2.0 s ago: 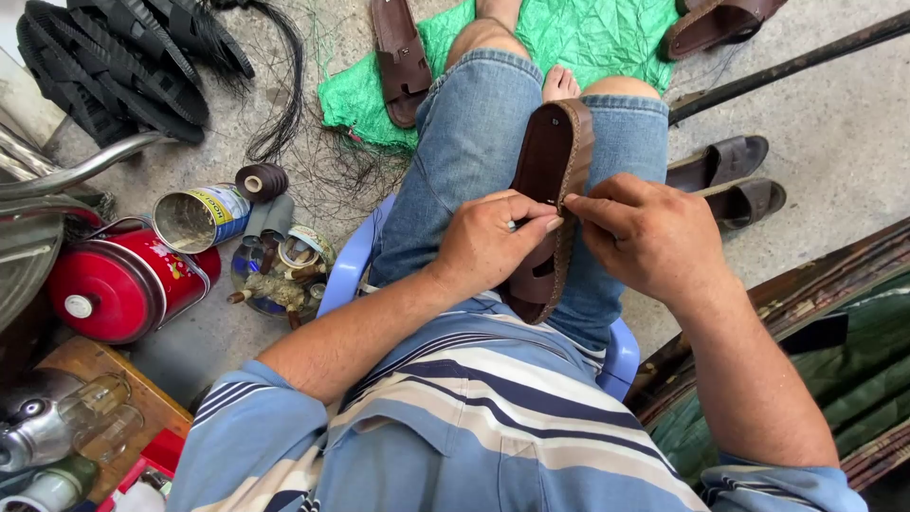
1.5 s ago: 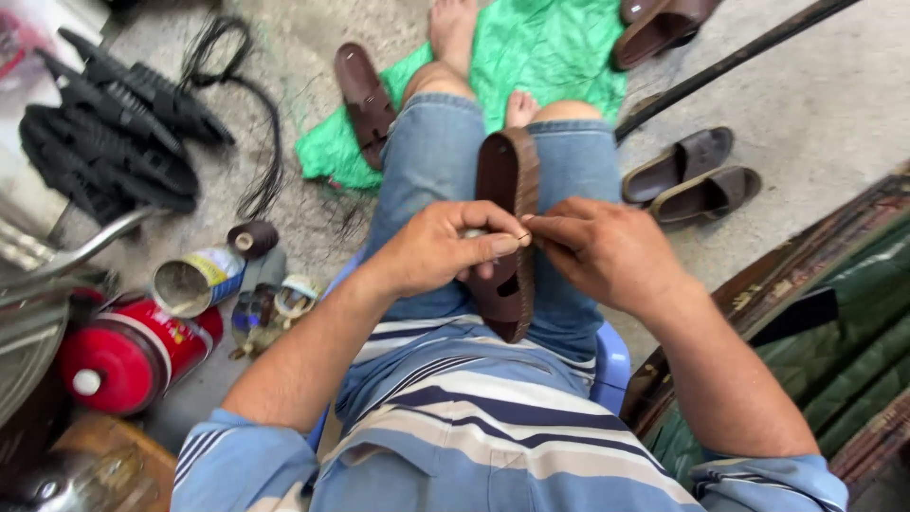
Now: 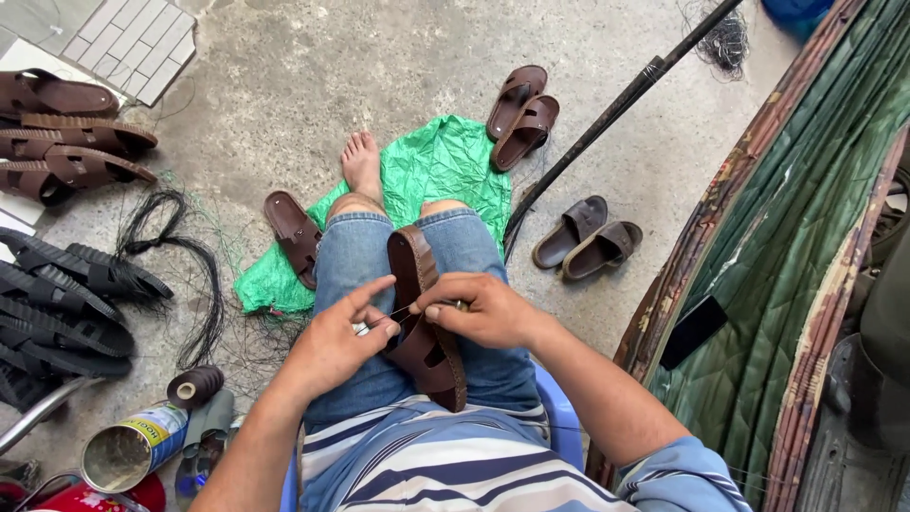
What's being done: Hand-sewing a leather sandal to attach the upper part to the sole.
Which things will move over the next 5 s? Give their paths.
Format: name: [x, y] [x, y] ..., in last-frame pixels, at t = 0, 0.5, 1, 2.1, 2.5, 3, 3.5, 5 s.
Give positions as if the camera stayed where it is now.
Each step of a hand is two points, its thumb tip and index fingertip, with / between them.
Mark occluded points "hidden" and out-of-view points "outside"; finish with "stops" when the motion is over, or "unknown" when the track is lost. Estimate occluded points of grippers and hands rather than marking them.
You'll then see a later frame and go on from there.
brass-handled sewing awl: [449, 304] [640, 210] [473, 283] hidden hidden hidden [433, 296] [426, 306]
thin dark sewing thread: [400, 311] [407, 306] [433, 286] [397, 297] [349, 291] [346, 291] [404, 301] [398, 307]
left hand: [387, 330]/[395, 282] [381, 306]/[390, 298] [337, 337]/[363, 348] [353, 294]/[360, 290] [419, 310]/[422, 301] [420, 307]/[426, 298] [390, 312]/[397, 310] [390, 314]/[387, 265]
right hand: [425, 310]/[416, 310] [663, 167]/[659, 168] [446, 288]/[443, 280] [458, 298]/[434, 290] [463, 304]/[439, 293] [447, 302]/[435, 289] [447, 306]/[436, 295] [424, 314]/[409, 302]

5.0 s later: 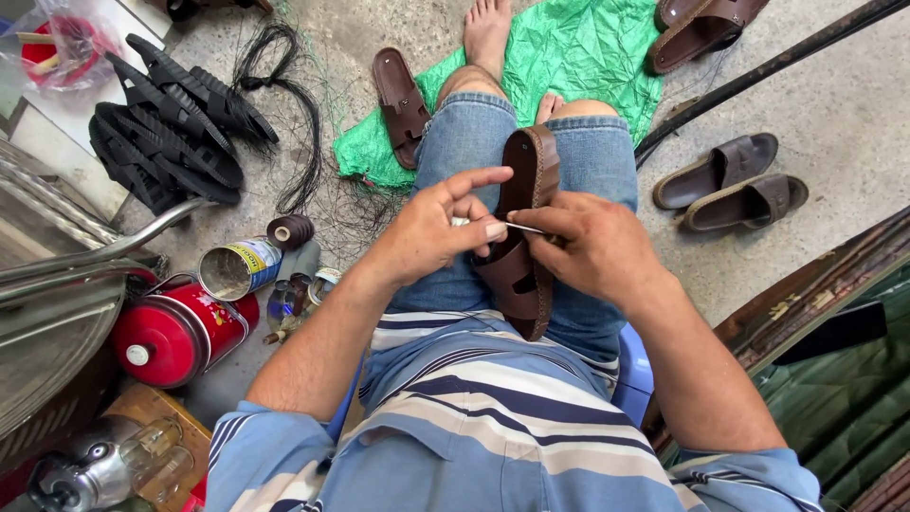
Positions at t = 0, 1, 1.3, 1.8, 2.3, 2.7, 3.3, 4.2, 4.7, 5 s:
brass-handled sewing awl: [537, 230] [597, 214] [593, 223] [552, 212] hidden hidden hidden [552, 209] [546, 208] [542, 207]
thin dark sewing thread: [505, 223] [515, 216] [499, 210] [478, 201] [433, 198] hidden hidden hidden hidden hidden
left hand: [495, 228]/[505, 170] [513, 238]/[519, 196] [516, 225]/[523, 200] [364, 167]/[359, 166] [526, 225]/[530, 216] [532, 220]/[536, 213] [532, 217]/[548, 207] [522, 236]/[526, 197] [531, 235]/[522, 207] [520, 228]/[511, 203]
right hand: [533, 239]/[519, 220] [566, 213]/[566, 202] [569, 227]/[573, 217] [584, 231]/[561, 212] [582, 230]/[553, 211] [566, 227]/[549, 210] [564, 231]/[553, 212] [584, 229]/[552, 204] [566, 225]/[565, 218] [555, 221]/[559, 218]

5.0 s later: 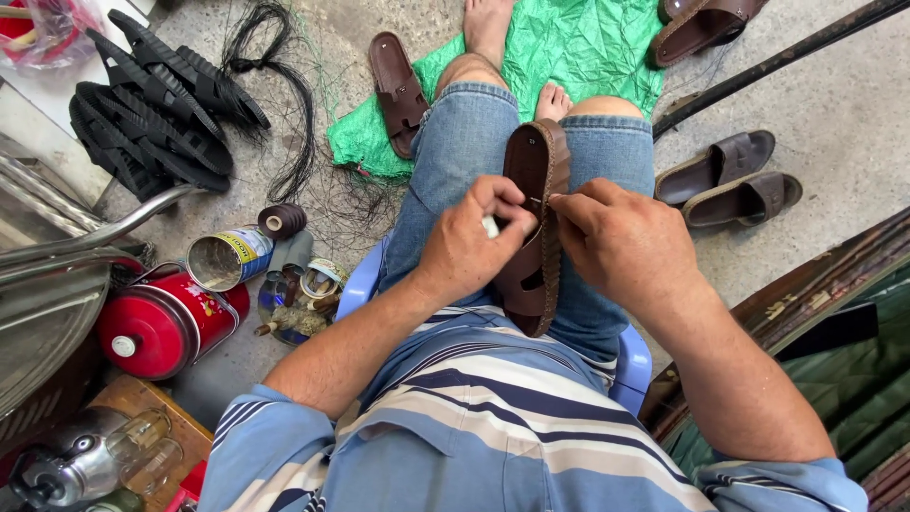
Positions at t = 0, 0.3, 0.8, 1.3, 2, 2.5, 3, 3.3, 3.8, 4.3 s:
brown leather sandal: [533, 228] [534, 225] [532, 227] [528, 228] [527, 229] [545, 248] [530, 232] stops
brass-handled sewing awl: [547, 202] [549, 200] [597, 218] [607, 217] [610, 220] [612, 221] [599, 216] [609, 229] [563, 195] hidden
thin dark sewing thread: hidden hidden [518, 212] [517, 215] [523, 206] hidden hidden hidden [502, 197] hidden
left hand: [524, 223]/[516, 197] [530, 220]/[537, 188] [514, 203]/[536, 167] [496, 242]/[510, 169] [491, 221]/[505, 212] [486, 242]/[503, 250] [519, 209]/[531, 186] [551, 243]/[564, 195] [443, 181]/[469, 164] [541, 211]/[544, 200]
right hand: [560, 217]/[565, 214] [563, 219]/[558, 206] [569, 227]/[569, 211] [579, 215]/[560, 216] [612, 192]/[606, 149] [583, 215]/[578, 207] [569, 209]/[569, 199] [579, 230]/[573, 222] [594, 213]/[569, 198] [577, 216]/[556, 205]

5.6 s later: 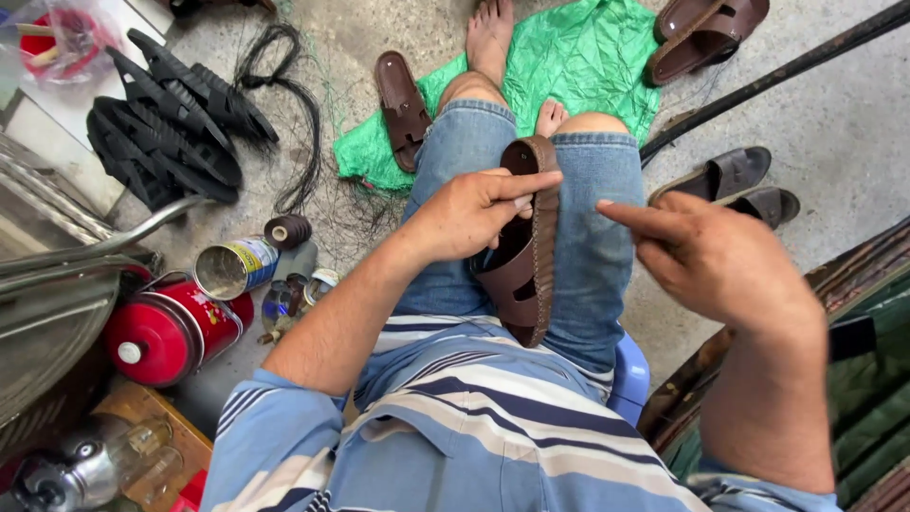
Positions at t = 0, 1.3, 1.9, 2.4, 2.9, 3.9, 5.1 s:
brass-handled sewing awl: hidden [712, 204] [607, 213] [598, 235] [554, 210] [544, 204] [614, 219]
thin dark sewing thread: [576, 210] [520, 211] hidden hidden [512, 210] [520, 218] [554, 207]
left hand: [517, 204]/[560, 174] [487, 231]/[501, 215] [527, 233]/[523, 186] [544, 245]/[557, 222] [487, 204]/[495, 176] [509, 226]/[515, 216] [521, 224]/[550, 180]
right hand: [642, 242]/[603, 204] [716, 147]/[738, 113] [567, 214]/[567, 200] [550, 245]/[554, 225] [584, 225]/[560, 208] [563, 231]/[548, 207] [572, 215]/[574, 205]

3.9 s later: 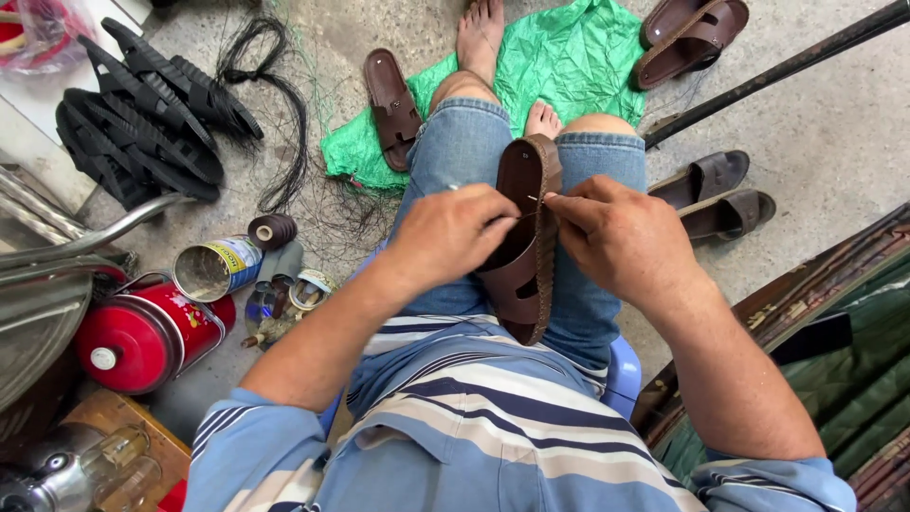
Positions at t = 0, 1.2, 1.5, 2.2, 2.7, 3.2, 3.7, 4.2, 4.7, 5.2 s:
brass-handled sewing awl: [546, 201] [617, 216] [682, 199] [612, 211] [571, 227] [589, 217] [607, 207] [603, 221] [567, 199] [556, 197]
thin dark sewing thread: [523, 215] [557, 204] [597, 199] hidden hidden [525, 201] [530, 202] [500, 197] [480, 194] [496, 200]
left hand: [512, 223]/[517, 213] [524, 221]/[555, 176] [528, 224]/[555, 178] [533, 217]/[553, 174] [510, 239]/[515, 165] [501, 213]/[513, 199] [431, 206]/[465, 219] [518, 226]/[531, 185] [296, 144]/[268, 143] [544, 209]/[545, 200]
right hand: [564, 228]/[550, 203] [575, 212]/[576, 202] [659, 174]/[654, 164] [579, 204]/[586, 214] [546, 230]/[528, 209] outside [574, 200]/[576, 190] [569, 218]/[574, 213] [600, 225]/[569, 191] [587, 221]/[562, 186]

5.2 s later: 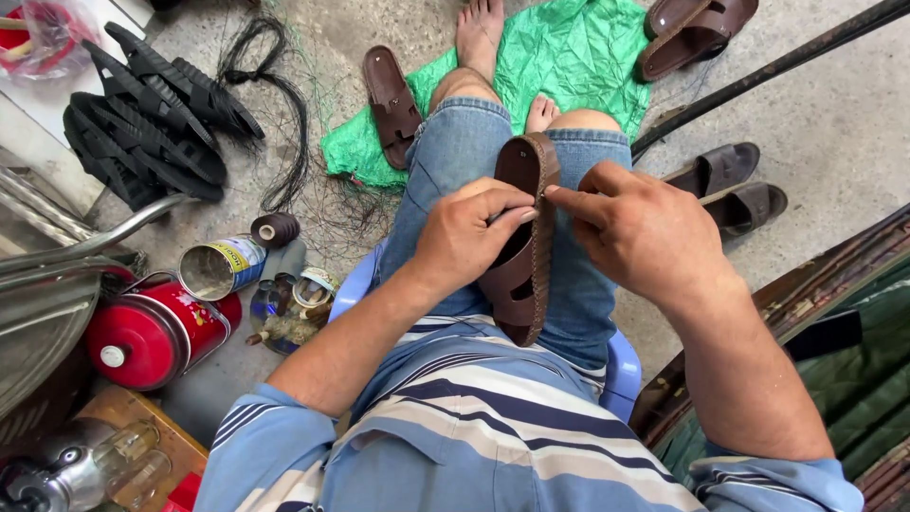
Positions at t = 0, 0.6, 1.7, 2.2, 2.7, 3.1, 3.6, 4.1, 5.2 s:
brass-handled sewing awl: [543, 198] [532, 196] [542, 196] [537, 195] [533, 193] [557, 200] [591, 211] [594, 181] [582, 203]
thin dark sewing thread: [486, 201] [508, 211] hidden hidden [508, 194] [510, 194] [512, 194] [514, 194] hidden
left hand: [531, 211]/[533, 201] [494, 219]/[495, 213] [513, 222]/[517, 186] [516, 223]/[514, 195] [494, 200]/[482, 171] [516, 194]/[548, 169] [510, 216]/[530, 154] [495, 197]/[507, 173] [508, 211]/[516, 188]
right hand: [576, 222]/[550, 187] [554, 222]/[541, 200] [574, 221]/[544, 191] [579, 217]/[543, 186] [552, 213]/[549, 203] [616, 236]/[581, 199] [543, 215]/[544, 207] [547, 173]/[547, 161] [561, 204]/[556, 191]

